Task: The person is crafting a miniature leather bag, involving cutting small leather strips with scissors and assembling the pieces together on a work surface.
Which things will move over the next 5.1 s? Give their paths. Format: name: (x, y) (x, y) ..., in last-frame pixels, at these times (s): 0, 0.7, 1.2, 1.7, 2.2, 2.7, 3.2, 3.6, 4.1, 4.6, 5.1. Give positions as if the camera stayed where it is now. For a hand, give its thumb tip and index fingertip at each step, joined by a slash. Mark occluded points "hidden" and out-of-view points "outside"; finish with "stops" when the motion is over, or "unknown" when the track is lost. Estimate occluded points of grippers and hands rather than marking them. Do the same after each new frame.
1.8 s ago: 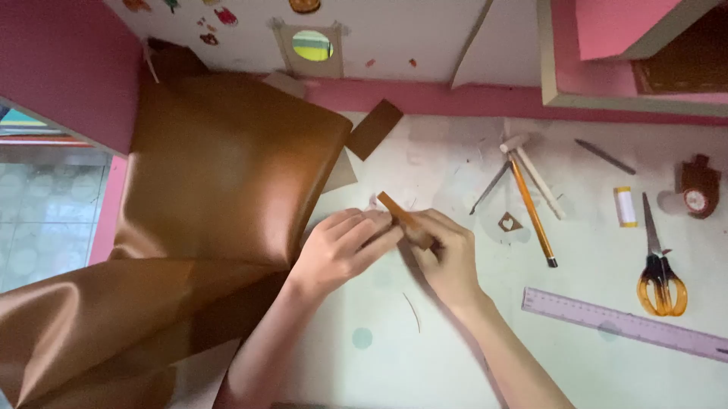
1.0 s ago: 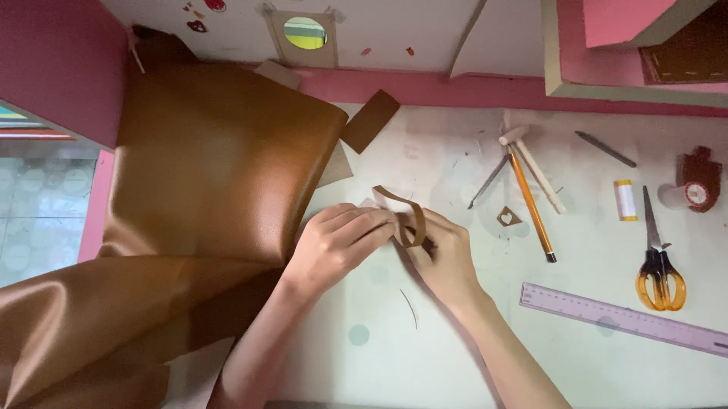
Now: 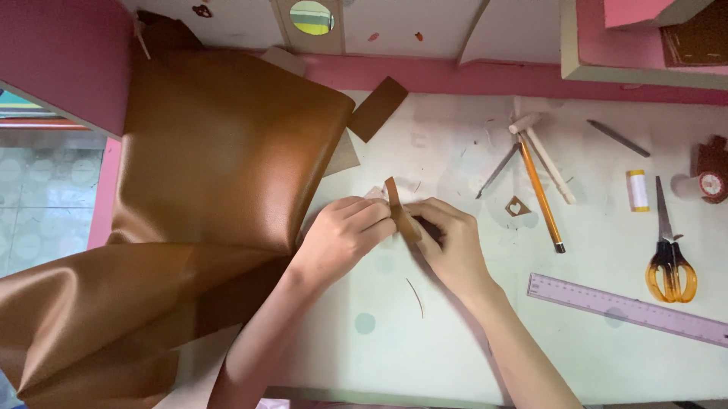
left hand: (387, 214)/(384, 228) (386, 214)/(382, 229) (386, 217)/(380, 230) (394, 219)/(390, 229) (387, 210)/(391, 206) (382, 200)/(389, 204) (382, 202)/(390, 210) (389, 209)/(390, 214) (390, 215)/(388, 214) stops
right hand: (407, 216)/(398, 218) (406, 218)/(396, 218) (420, 229)/(410, 224) (417, 220)/(410, 213) (411, 211)/(405, 209) (410, 210)/(396, 211) (410, 217)/(396, 217) (419, 214)/(402, 213) (411, 212)/(400, 213) stops

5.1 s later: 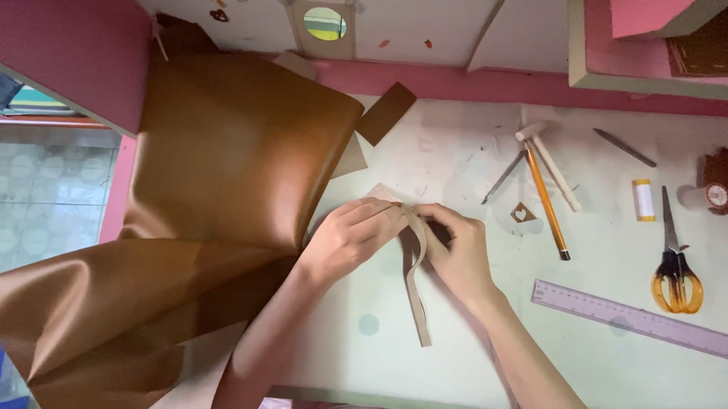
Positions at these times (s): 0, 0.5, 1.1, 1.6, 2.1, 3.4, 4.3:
miniature leather bag with strap: (390, 198) (389, 196) (387, 196) (387, 196) (386, 197) (398, 219) (400, 278)
sewing needle with white thread: hidden hidden hidden hidden hidden (522, 176) (651, 162)
left hand: (401, 218)/(399, 216) (398, 217)/(405, 214) (396, 218)/(407, 215) (398, 220)/(407, 216) (394, 219)/(404, 216) (392, 222)/(398, 217) (404, 253)/(400, 257)
right hand: (418, 220)/(406, 219) (417, 220)/(405, 218) (417, 220)/(407, 220) (417, 219)/(406, 219) (417, 220)/(405, 218) (515, 181)/(513, 179) (636, 173)/(636, 173)

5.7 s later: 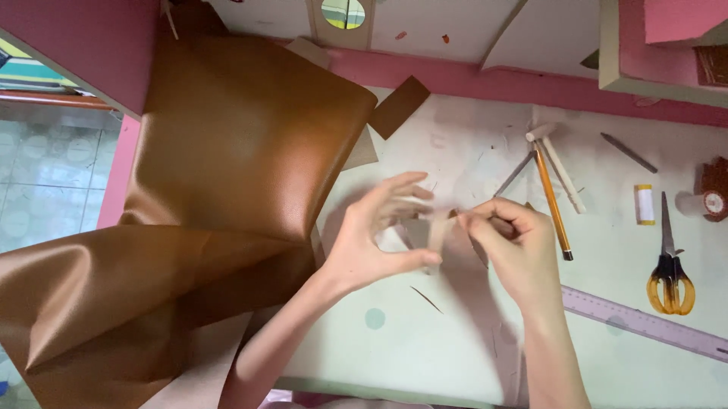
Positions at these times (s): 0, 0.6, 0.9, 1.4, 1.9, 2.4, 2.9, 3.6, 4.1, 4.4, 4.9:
miniature leather bag with strap: (432, 233) (427, 259) (428, 260) (423, 253) (416, 261) (412, 267) (410, 268) (431, 250) stops
orange-handled scissors: (668, 259) (668, 259) (675, 261) (667, 276) (514, 270) (457, 258) (456, 259) (639, 257) (659, 260) stops
sewing needle with white thread: (464, 212) (480, 186) (480, 186) (480, 186) (480, 186) (480, 186) (480, 186) (480, 186) (480, 186) (524, 162) (632, 158)
left hand: (439, 265)/(424, 175) (427, 224)/(395, 241) (426, 223)/(390, 240) (419, 215)/(380, 238) (417, 223)/(404, 240) (408, 230)/(398, 242) (421, 229)/(400, 243) (416, 217)/(413, 236) (415, 223)/(415, 220) (418, 225)/(417, 224) (423, 218)/(401, 230)
right hand: (471, 225)/(466, 232) (624, 231)/(637, 214) (671, 278)/(693, 272) (661, 301)/(672, 298) (494, 297)/(525, 293) (455, 294)/(493, 281) (456, 295)/(490, 286) (632, 278)/(653, 261) (482, 211)/(451, 224) (534, 153)/(520, 181) (623, 162)/(638, 139)

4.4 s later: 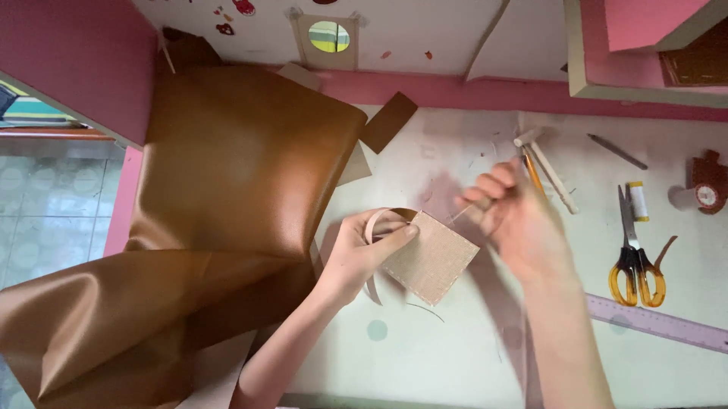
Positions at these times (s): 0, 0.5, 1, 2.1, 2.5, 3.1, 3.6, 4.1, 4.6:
miniature leather bag with strap: (431, 259) (427, 255) (410, 249) (406, 230) (400, 233) (393, 234) (391, 242) (389, 231) (422, 222)
sewing needle with white thread: (508, 166) (616, 155) (457, 234) (494, 206) (636, 267) (413, 219) (403, 218) (404, 220) (422, 229)
left hand: (410, 233)/(410, 232) (413, 225)/(393, 239) (408, 218)/(421, 218) (385, 208)/(409, 204) (388, 206)/(397, 198) (391, 210)/(401, 208) (393, 212)/(387, 211) (395, 215)/(393, 217) (406, 220)/(414, 229)
right hand: (517, 157)/(506, 185) (607, 159)/(620, 136) (438, 240)/(488, 248) (523, 190)/(511, 218) (666, 251)/(630, 211) (422, 228)/(418, 212) (416, 226)/(408, 220) (415, 230)/(411, 226) (423, 230)/(422, 230)

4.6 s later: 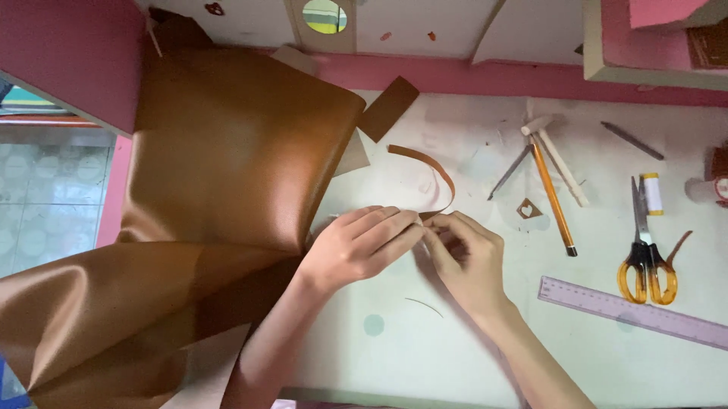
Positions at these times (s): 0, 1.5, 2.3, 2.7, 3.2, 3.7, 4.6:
miniature leather bag with strap: (423, 218) (386, 205) (385, 204) (387, 204) (409, 229) (397, 274) (390, 268)
sewing needle with white thread: (424, 225) (427, 226) (424, 230) (430, 224) (430, 222) (557, 163) (521, 195)
left hand: (407, 217)/(414, 226) (417, 234)/(427, 231) (415, 236)/(424, 233) (410, 236)/(420, 233) (414, 230)/(422, 226) (409, 254)/(405, 254) (406, 244)/(406, 237)
right hand: (424, 227)/(423, 226) (431, 228)/(426, 236) (436, 236)/(426, 238) (438, 232)/(440, 218) (438, 219)/(433, 225) (567, 151)/(561, 145) (535, 186)/(525, 187)

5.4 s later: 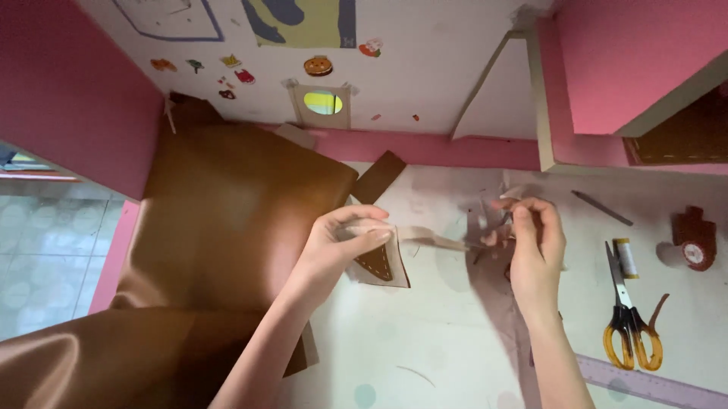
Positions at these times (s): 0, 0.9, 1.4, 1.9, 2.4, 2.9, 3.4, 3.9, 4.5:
miniature leather bag with strap: (379, 258) (402, 256) (432, 268) (398, 249) (345, 214) (321, 204) (366, 219) (373, 221) (375, 225)
sewing needle with white thread: (506, 212) (431, 272) (465, 253) (467, 300) (500, 294) (470, 263) (430, 255) stops
left hand: (390, 237)/(387, 219) (412, 287)/(410, 295) (429, 305)/(401, 299) (427, 278)/(430, 251) (381, 229)/(385, 235) (359, 215)/(340, 216) (404, 242)/(401, 256) (407, 245)/(410, 252) (411, 249)/(409, 259)
right hand: (523, 207)/(513, 212) (437, 268)/(439, 267) (470, 250)/(473, 255) (473, 266)/(452, 272) (525, 300)/(501, 283) (490, 259)/(474, 262) (436, 256)/(436, 258) (444, 254)/(437, 255) (446, 251)/(440, 252)

